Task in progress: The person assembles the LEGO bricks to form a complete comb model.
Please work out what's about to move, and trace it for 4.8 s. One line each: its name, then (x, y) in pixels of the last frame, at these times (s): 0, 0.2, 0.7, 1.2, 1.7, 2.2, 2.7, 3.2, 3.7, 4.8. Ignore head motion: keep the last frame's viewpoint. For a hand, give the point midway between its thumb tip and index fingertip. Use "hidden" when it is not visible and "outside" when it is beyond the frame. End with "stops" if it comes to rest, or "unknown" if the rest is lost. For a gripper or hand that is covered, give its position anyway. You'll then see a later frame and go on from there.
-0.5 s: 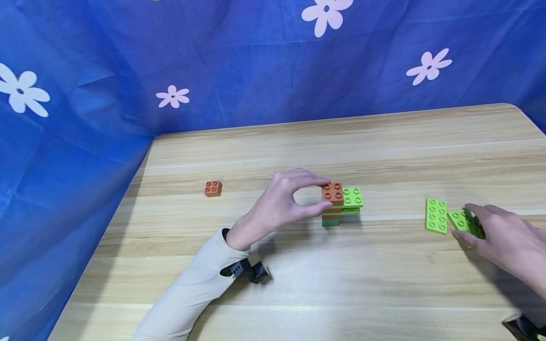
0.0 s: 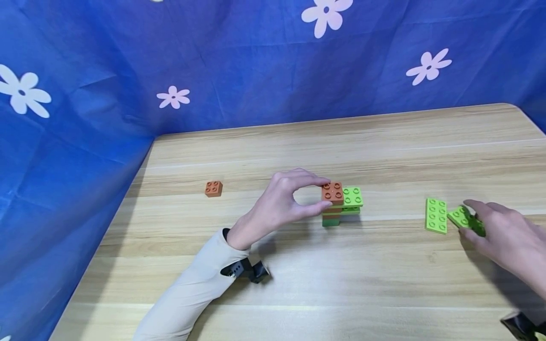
lime green 2x4 LEGO plate: (468, 221) (470, 219) (467, 211) (457, 204) (442, 199) (429, 193) (411, 187) (394, 177) (384, 177) (365, 179)
right hand: (455, 218) (457, 215) (455, 207) (443, 202) (427, 196) (416, 192) (402, 187) (384, 179) (370, 176) (356, 179)

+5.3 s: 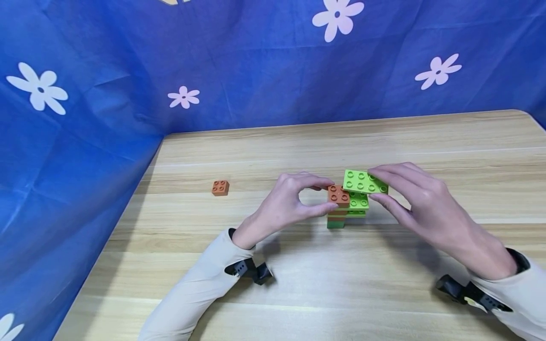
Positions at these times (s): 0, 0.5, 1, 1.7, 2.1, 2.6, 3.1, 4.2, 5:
lime green 2x4 LEGO plate: (366, 182) (362, 184) (355, 189) (350, 191) stops
right hand: (357, 183) (353, 185) (346, 189) (340, 191) stops

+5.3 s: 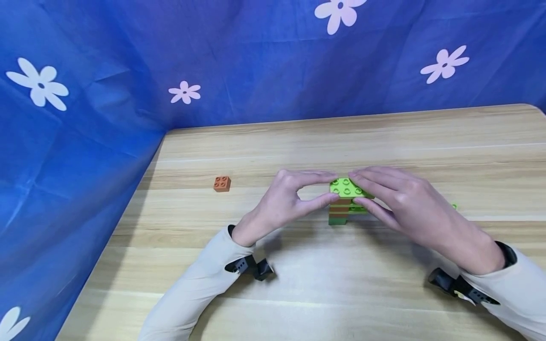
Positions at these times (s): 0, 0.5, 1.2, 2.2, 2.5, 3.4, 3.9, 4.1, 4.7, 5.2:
orange-brown 2x2 LEGO brick: (222, 184) (222, 184) (222, 184) (222, 184) (222, 184) (220, 185) (223, 186) (224, 186) (235, 180) (258, 178)
left hand: (325, 189) (323, 189) (295, 182) (235, 172) (223, 177) (205, 183) (207, 185) (208, 186) (219, 181) (243, 178)

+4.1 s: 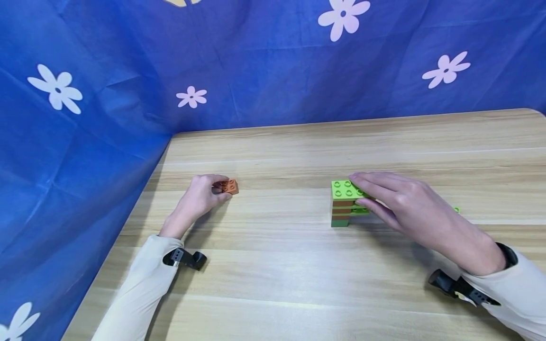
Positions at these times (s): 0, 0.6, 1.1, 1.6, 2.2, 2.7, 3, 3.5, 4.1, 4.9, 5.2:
orange-brown 2x2 LEGO brick: (229, 187) (240, 181) (263, 178) (279, 178) (291, 178) (302, 180) (308, 179) (325, 179) (339, 183) (345, 183) (345, 183)
left hand: (214, 187) (225, 183) (247, 179) (264, 180) (275, 180) (286, 180) (291, 180) (307, 181) (320, 184) (326, 187) (326, 187)
right hand: (340, 190) (340, 189) (340, 191) (340, 192) (340, 191) (340, 191) (340, 191) (340, 184) (334, 181) stops

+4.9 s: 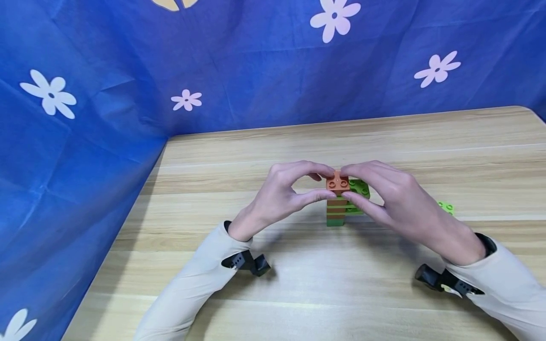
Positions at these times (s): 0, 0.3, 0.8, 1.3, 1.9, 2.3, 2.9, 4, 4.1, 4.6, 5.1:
right hand: (327, 184) (326, 184) (326, 185) (325, 184) (328, 184) (328, 185) (328, 184) (338, 179) (347, 175) (386, 187) (418, 199)

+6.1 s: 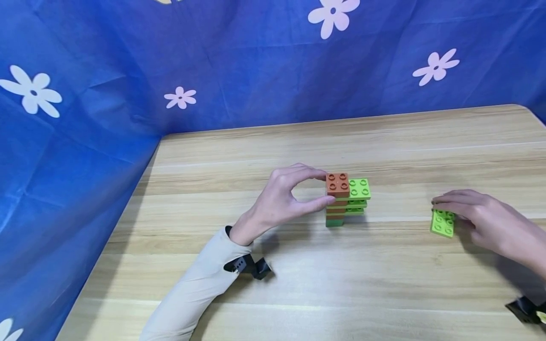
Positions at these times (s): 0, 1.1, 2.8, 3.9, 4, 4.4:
lime green 2x4 LEGO plate: (443, 221) (429, 213) (412, 197) (403, 191) (402, 191) (397, 183)
right hand: (437, 214) (427, 215) (410, 200) (399, 195) (399, 195) (392, 190)

